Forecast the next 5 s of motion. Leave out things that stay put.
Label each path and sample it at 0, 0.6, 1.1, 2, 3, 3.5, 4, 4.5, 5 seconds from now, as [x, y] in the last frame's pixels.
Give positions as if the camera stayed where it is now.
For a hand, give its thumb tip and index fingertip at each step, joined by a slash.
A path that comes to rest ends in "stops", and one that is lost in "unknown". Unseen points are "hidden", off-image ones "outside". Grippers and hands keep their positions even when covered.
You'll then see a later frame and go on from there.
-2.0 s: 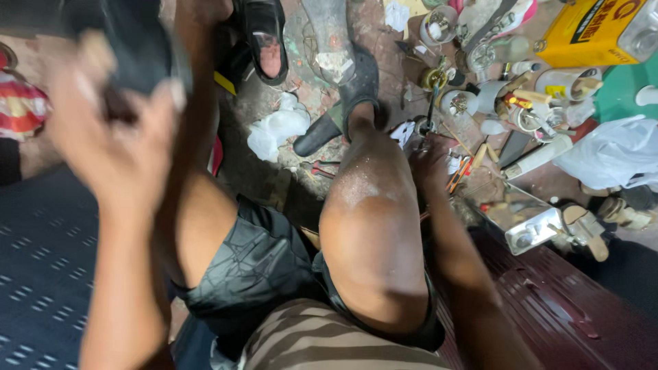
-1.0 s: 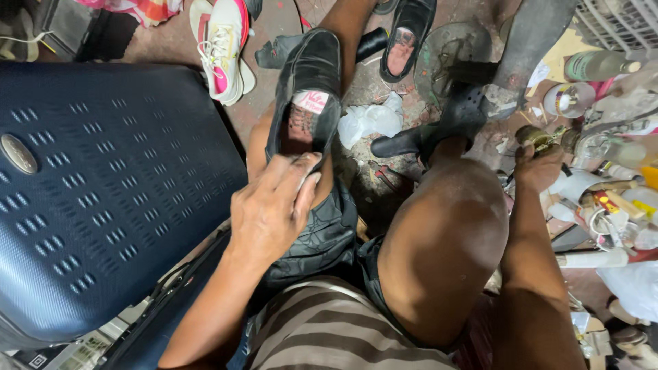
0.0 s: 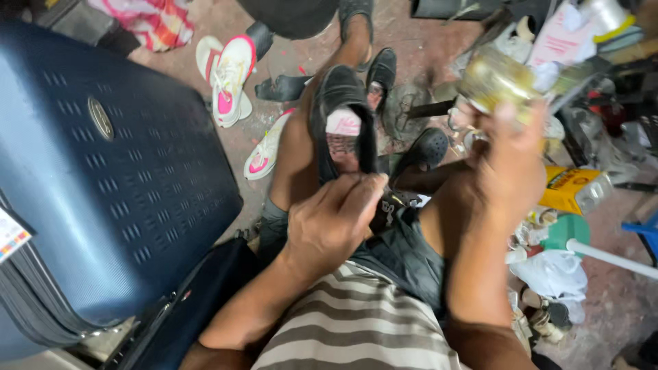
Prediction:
black leather loafer: [344, 125] [440, 194] [502, 237] [495, 211] [365, 142] [345, 137] [339, 138] [346, 139] [328, 133]
small glass glue jar: [496, 84] [493, 81] [587, 145] [638, 156] [449, 157] [421, 152] stops
teal glue-covered toothbrush: [520, 142] [526, 83] [594, 175] [636, 182] [455, 147] [466, 145] [475, 177] [475, 165] [475, 154]
left hand: [374, 196]/[381, 178] [428, 294]/[452, 295] [460, 331]/[486, 336] [469, 164]/[477, 190] [333, 103]/[380, 102] [310, 109]/[359, 109] [301, 112]/[357, 116] [306, 113]/[359, 114] [297, 109]/[347, 108]
right hand: [506, 108]/[508, 97] [493, 98]/[491, 83] [554, 162]/[587, 154] [597, 162]/[637, 154] [437, 169]/[463, 138] [460, 171]/[474, 149] [491, 197]/[500, 191] [420, 139]/[429, 145] [501, 157]/[485, 147]

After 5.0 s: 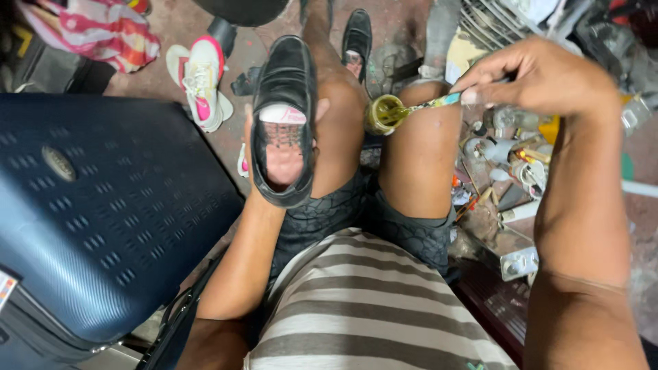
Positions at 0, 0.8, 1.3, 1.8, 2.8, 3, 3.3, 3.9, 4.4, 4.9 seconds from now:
black leather loafer: [284, 118] [286, 111] [299, 113] [297, 105] [298, 112] [294, 110] [297, 117] [291, 123] [299, 130] [302, 136]
teal glue-covered toothbrush: [447, 100] [645, 121] [366, 152] [320, 143] [317, 148] [317, 149] [311, 132] [311, 177] [313, 204] [309, 178]
left hand: [246, 102]/[296, 87] [237, 102]/[288, 80] [247, 103]/[295, 83] [251, 107]/[296, 82] [251, 106]/[295, 88] [248, 108]/[285, 88] [255, 108]/[296, 94] [248, 106]/[304, 98] [256, 105]/[313, 105] [259, 105]/[312, 105]
right hand: [475, 96]/[456, 89] outside/[626, 129] [410, 186]/[392, 153] [333, 162]/[316, 128] [335, 149]/[320, 121] [337, 170]/[323, 145] [318, 155]/[311, 131] [345, 209]/[324, 179] [356, 198]/[321, 198] [352, 180]/[316, 177]

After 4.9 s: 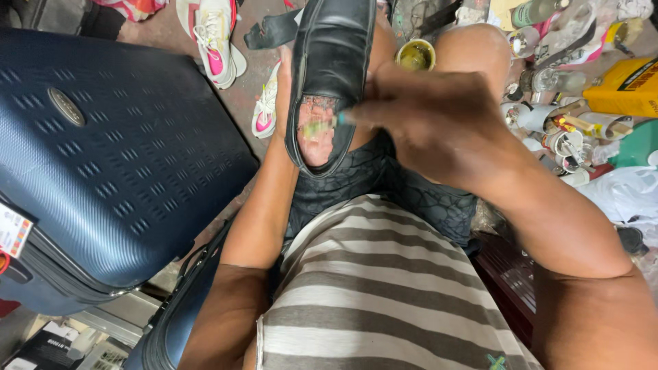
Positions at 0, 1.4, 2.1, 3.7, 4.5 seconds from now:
black leather loafer: [329, 82] [320, 74] [331, 66] [315, 67] [299, 51]
teal glue-covered toothbrush: [342, 118] hidden [410, 116] [484, 33] hidden
left hand: [285, 44]/[342, 47] [281, 43]/[350, 52] [285, 40]/[338, 32] [274, 49]/[331, 45] [273, 47]/[320, 43]
right hand: [390, 123]/[351, 117] [437, 63]/[445, 58] [467, 127]/[444, 104] [460, 74]/[476, 49] unknown

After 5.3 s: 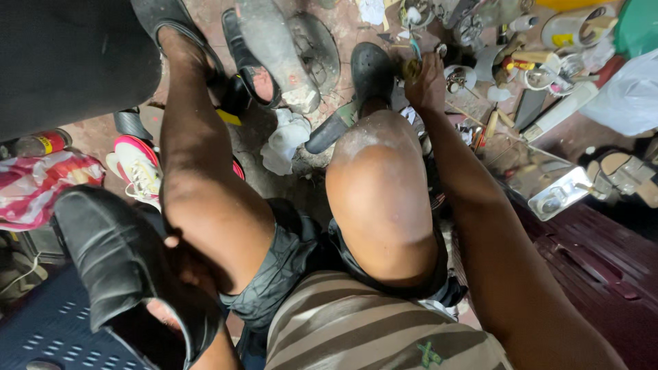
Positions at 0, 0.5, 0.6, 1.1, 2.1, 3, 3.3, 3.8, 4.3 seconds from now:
black leather loafer: [132, 283] [123, 289] [128, 294] [158, 264] [243, 189] [185, 239] [162, 244] [218, 202] [197, 200]
left hand: [140, 282]/[162, 251] [139, 289]/[159, 257] [144, 289]/[165, 258] [172, 256]/[188, 231] [212, 225]/[222, 202] [154, 267]/[152, 229] [147, 270]/[187, 270] [192, 238]/[199, 211] [138, 221]/[152, 192]
right hand: [409, 66]/[425, 52] [410, 73]/[420, 61] [408, 74]/[422, 60] [361, 70]/[366, 54] [408, 52]/[417, 39] [186, 279]/[186, 253] [223, 254]/[228, 236] [228, 226]/[232, 208] [233, 222]/[220, 207]

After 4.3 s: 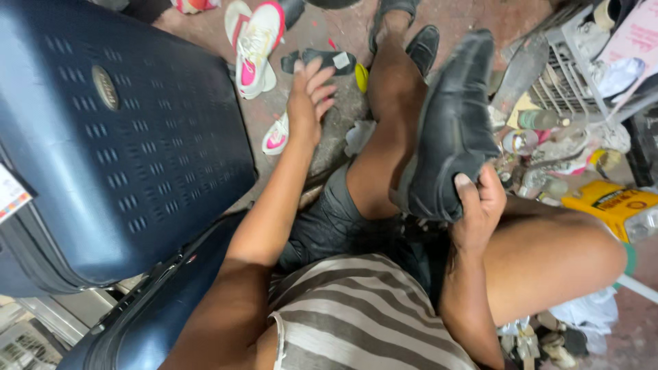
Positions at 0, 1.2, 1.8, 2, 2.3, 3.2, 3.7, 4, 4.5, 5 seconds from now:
black leather loafer: [450, 134] [442, 141] [428, 198] [472, 190] [480, 191] [508, 197] [508, 200] [512, 193] [505, 197] [497, 208]
worn black insole with white label: [321, 61] [266, 41] [306, 211] [424, 245] [551, 262] [525, 237] [513, 249] [512, 241] [497, 245] [515, 271]
left hand: [300, 71]/[324, 63] [278, 75]/[266, 58] [279, 239]/[191, 158] [389, 273]/[338, 179] [486, 286]/[505, 225] [477, 267]/[488, 230] [477, 270]/[490, 244] [485, 271]/[489, 261] [470, 251]/[495, 216] [466, 252]/[493, 200]
right hand: [461, 178]/[458, 157] [451, 191]/[451, 176] [435, 243]/[464, 205] [469, 267]/[500, 222] [593, 308]/[574, 252] [512, 267]/[525, 265] [493, 270]/[509, 270] [495, 271]/[514, 268] [481, 260]/[497, 259] [511, 310]/[584, 267]

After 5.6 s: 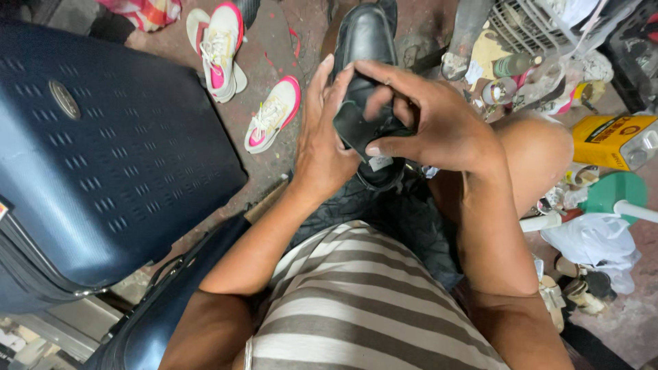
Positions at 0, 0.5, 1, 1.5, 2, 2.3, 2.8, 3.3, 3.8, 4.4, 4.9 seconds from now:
black leather loafer: [368, 82] [376, 73] [404, 19] [402, 25] [413, 17] [406, 3] [396, 4] [370, 11] [371, 9] [373, 13] [375, 17]
worn black insole with white label: [368, 125] [379, 123] [404, 50] [402, 54] [416, 55] [411, 59] [394, 50] [374, 33] [371, 37] [373, 39] [371, 43]
left hand: [361, 138]/[348, 65] [374, 124]/[345, 38] [401, 54]/outside [397, 68]/outside [399, 61]/outside [403, 37]/outside [379, 47]/outside [373, 40]/outside [366, 40]/outside [364, 43]/outside [380, 38]/outside
right hand: [379, 152]/[366, 66] [388, 106]/[396, 40] [410, 39]/outside [411, 23]/outside [432, 8]/outside [434, 24]/outside [413, 45]/[418, 14] [387, 49]/[378, 8] [386, 45]/[376, 20] [390, 49]/[378, 23] [388, 48]/[376, 30]

